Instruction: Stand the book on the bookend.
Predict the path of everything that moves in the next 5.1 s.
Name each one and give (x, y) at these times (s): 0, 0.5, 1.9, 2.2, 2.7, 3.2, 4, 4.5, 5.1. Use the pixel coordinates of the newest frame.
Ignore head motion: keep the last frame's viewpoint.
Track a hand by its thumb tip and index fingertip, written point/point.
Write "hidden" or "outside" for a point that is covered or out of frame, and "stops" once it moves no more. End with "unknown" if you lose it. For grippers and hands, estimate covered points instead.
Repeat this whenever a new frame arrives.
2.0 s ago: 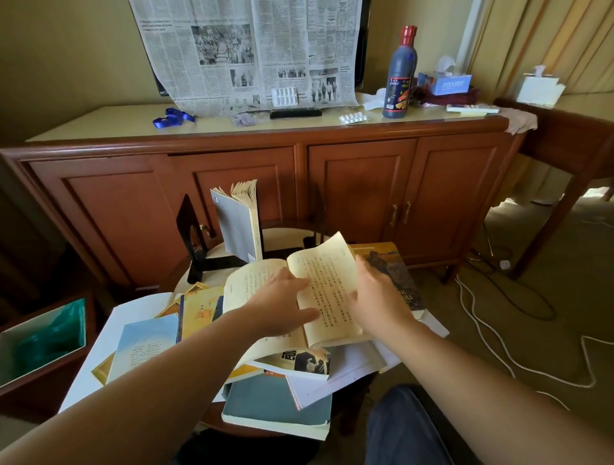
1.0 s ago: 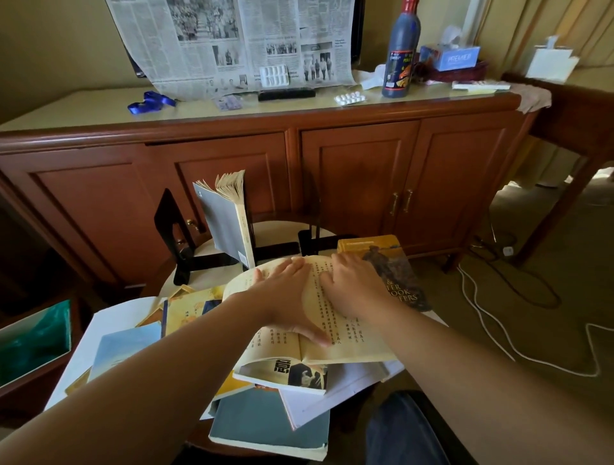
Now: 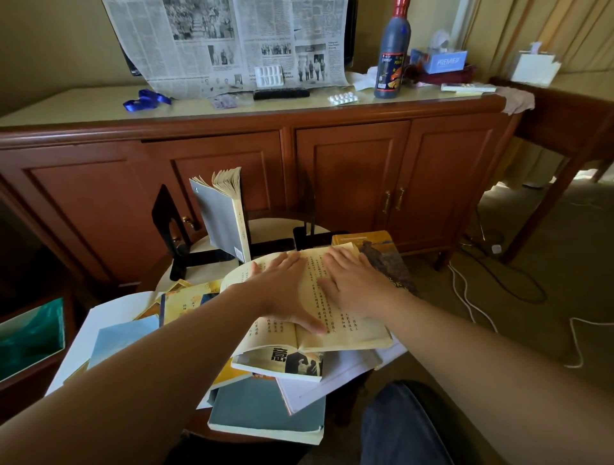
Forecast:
blue illustrated paperback: (302, 305) (297, 306) (287, 305) (251, 254) (144, 237) (147, 198) (203, 189) (200, 193) (202, 198)
left hand: (324, 330)/(306, 257) (326, 329)/(307, 256) (311, 292)/(313, 258) (280, 273)/(264, 245) (184, 261)/(177, 223) (170, 222)/(157, 191) (240, 247)/(224, 210) (236, 247)/(225, 208) (231, 255)/(227, 224)
right hand: (320, 277)/(325, 250) (330, 302)/(347, 262) (305, 274)/(307, 257) (307, 263)/(297, 235) (231, 247)/(243, 232) (228, 218)/(226, 187) (238, 205)/(235, 195) (243, 199)/(239, 199) (234, 228)/(231, 194)

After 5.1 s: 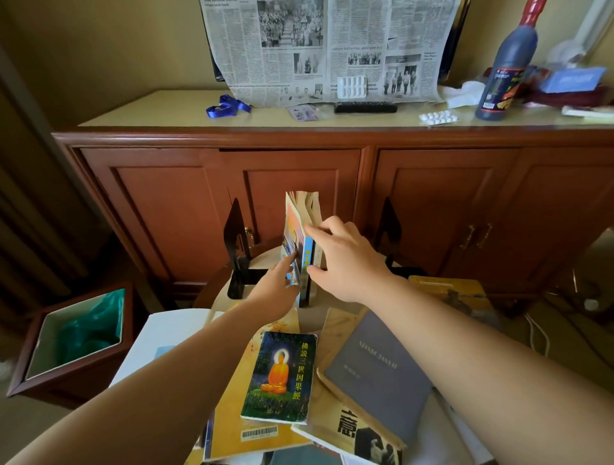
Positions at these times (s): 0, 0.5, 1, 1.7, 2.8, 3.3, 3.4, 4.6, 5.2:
blue illustrated paperback: (299, 244) (236, 333) (236, 333) (236, 333) (172, 300) (180, 284) (183, 278) (303, 241) (297, 255)
small green Buddha book: (280, 376) (283, 382) (271, 385) (391, 377) (377, 364) stops
yellow book with dark blue spine: (240, 403) (240, 403) (240, 403) (259, 368) (267, 379) (266, 377) (267, 374) (293, 250) (291, 251)
left hand: (296, 285)/(295, 248) (298, 371)/(262, 356) (268, 354)/(259, 336) (259, 364)/(220, 338) (264, 343)/(224, 315) (255, 340)/(231, 318) (252, 338)/(231, 319) (298, 258)/(305, 249) (288, 280)/(287, 254)
right hand: (310, 261)/(309, 222) (307, 353)/(307, 327) (305, 376)/(323, 331) (391, 351)/(414, 362) (221, 313)/(224, 270) (216, 305)/(213, 270) (230, 288)/(225, 261) (311, 243)/(305, 220) (309, 257)/(292, 224)

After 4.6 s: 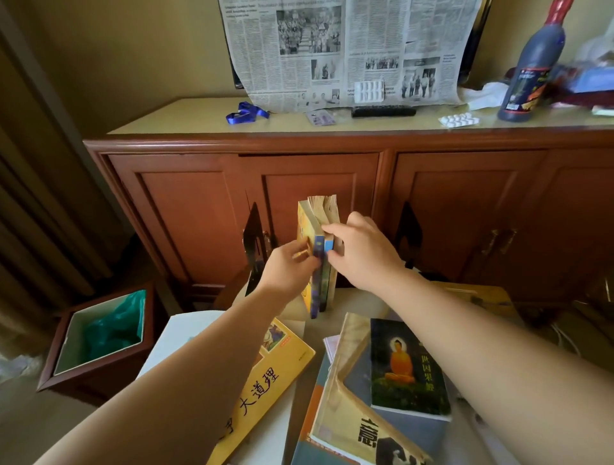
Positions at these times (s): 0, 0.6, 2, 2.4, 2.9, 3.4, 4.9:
blue illustrated paperback: (326, 244) (325, 256) (322, 260) (322, 261) (320, 259) (324, 260) (303, 270)
yellow book with dark blue spine: (311, 254) (308, 255) (302, 263) (300, 263) (301, 262) (314, 260) (292, 287)
yellow book with picture panels: (261, 383) (261, 383) (220, 403) (208, 387) (245, 276) (294, 245) (267, 269)
small pale blue book: (195, 360) (195, 360) (195, 360) (195, 360) (195, 360) (195, 360) (300, 363)
left hand: (316, 261)/(323, 253) (307, 284)/(305, 258) (251, 358)/(220, 354) (225, 337)/(215, 327) (237, 249)/(240, 248) (299, 252)/(294, 238) (304, 377)/(264, 348)
right hand: (330, 247)/(324, 223) (328, 261)/(311, 228) (324, 276)/(309, 232) (320, 276)/(309, 231) (321, 277)/(309, 229) (320, 266)/(308, 224) (300, 364)/(307, 330)

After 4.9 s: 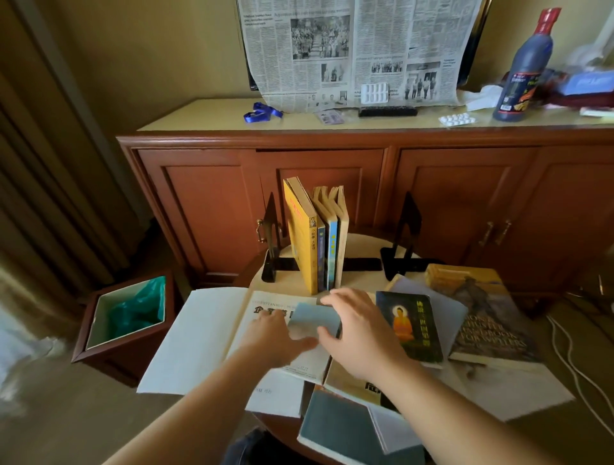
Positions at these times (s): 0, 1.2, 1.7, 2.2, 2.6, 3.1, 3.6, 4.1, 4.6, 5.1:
blue illustrated paperback: (330, 242) (330, 242) (330, 242) (330, 242) (330, 242) (330, 242) (330, 242) (330, 242) (288, 227) (294, 205)
small green Buddha book: (409, 326) (423, 333) (440, 353) (463, 308) (484, 316) (509, 326) (533, 336) (533, 336) (533, 336) hidden
yellow book with dark blue spine: (320, 244) (320, 244) (320, 244) (320, 244) (320, 244) (320, 244) (320, 244) (320, 244) (281, 249) hidden
yellow book with picture panels: (302, 233) (302, 233) (302, 233) (302, 233) (302, 233) (302, 233) (302, 233) (302, 233) (262, 229) (276, 224)
small pale blue book: (312, 336) (376, 320) (408, 327) (422, 291) (485, 294) (480, 300) (480, 293) stops
worn gray book: (443, 314) (443, 314) (456, 323) (463, 285) (512, 298) (495, 315) (472, 265) stops
tan book with businessman cover: (355, 385) (355, 385) (355, 385) (355, 385) (355, 385) (355, 385) (375, 347) (362, 340) (262, 331) (244, 322)
left hand: (318, 340)/(281, 320) (357, 317)/(350, 311) (384, 317)/(381, 323) (400, 293)/(403, 300) (467, 297)/(463, 295) (434, 306)/(428, 297) (377, 353)/(346, 322) (350, 345)/(347, 310) (247, 331)/(242, 299) (226, 322)/(216, 292)
right hand: (317, 323)/(321, 297) (421, 343)/(442, 340) (419, 349)/(428, 344) (445, 311)/(447, 303) (513, 308)/(509, 300) (499, 318)/(518, 288) (420, 369)/(427, 357) (381, 370)/(392, 335) (279, 270)/(290, 238) (284, 255)/(270, 226)

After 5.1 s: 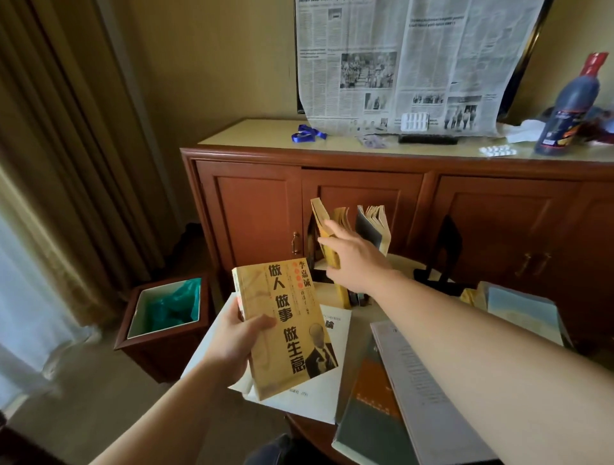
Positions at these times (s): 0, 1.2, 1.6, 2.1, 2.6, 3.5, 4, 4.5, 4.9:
blue illustrated paperback: (342, 219) (373, 263) (369, 282) (371, 277) (370, 276) (375, 261) stops
yellow book with dark blue spine: hidden (365, 283) (363, 287) (363, 285) (357, 291) (365, 266) stops
yellow book with picture panels: (326, 235) (366, 237) (367, 233) (368, 238) (362, 239) (358, 243) stops
tan book with businessman cover: (286, 324) (345, 250) (348, 256) (347, 256) (344, 258) stops
white textbook with blue trim: (302, 388) (302, 388) (302, 388) (281, 349) (276, 350) (287, 350) (302, 353) (305, 355) (294, 357)
left hand: (274, 320)/(267, 293) (354, 265)/(353, 238) (350, 287)/(348, 252) (278, 317)/(278, 304) (257, 346)/(228, 329) (268, 359)/(237, 304) (327, 407)/(319, 374) (311, 365)/(282, 318) (283, 346)/(279, 326)
right hand: (329, 265)/(317, 237) (368, 259)/(363, 233) (363, 262)/(355, 228) (363, 268)/(358, 233) (358, 275)/(357, 232) (318, 373)/(338, 322) (323, 405)/(339, 341) (313, 382)/(328, 343) (300, 392)/(319, 312)

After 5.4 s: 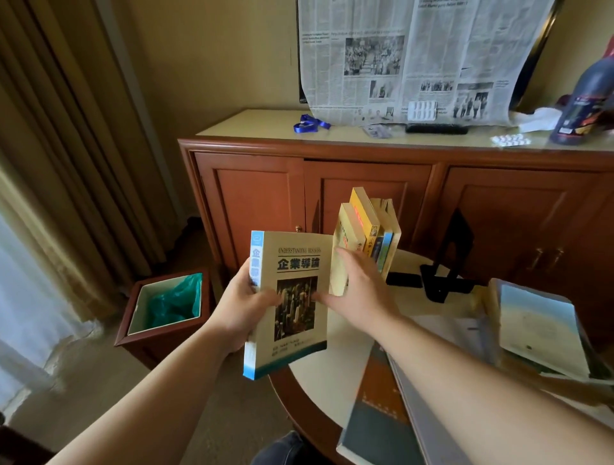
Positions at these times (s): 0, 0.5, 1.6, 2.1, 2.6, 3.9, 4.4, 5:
blue illustrated paperback: (385, 244) (380, 206) (378, 206) (375, 206) (372, 206) (382, 260) stops
yellow book with picture panels: (366, 222) (361, 218) (362, 232) (370, 223) (355, 233) (368, 244) stops
tan book with businessman cover: (346, 240) (350, 250) (348, 256) (352, 269) (343, 255) (356, 257) stops
white textbook with blue trim: (290, 302) (315, 260) (333, 247) (340, 245) (320, 234) (343, 251) stops
green and orange textbook: (376, 412) (376, 412) (376, 412) (376, 412) (376, 412) (376, 412) (379, 398) (371, 394)
left hand: (279, 298)/(279, 263) (307, 259)/(308, 226) (336, 272)/(337, 249) (327, 282)/(336, 252) (317, 246)/(311, 224) (361, 337)/(352, 303) (382, 407)/(358, 376) (355, 414)/(335, 392)
right hand: (313, 292)/(336, 246) (347, 266)/(354, 231) (357, 263)/(353, 233) (361, 266)/(364, 239) (357, 263)/(346, 234) (415, 372)/(415, 334) outside outside

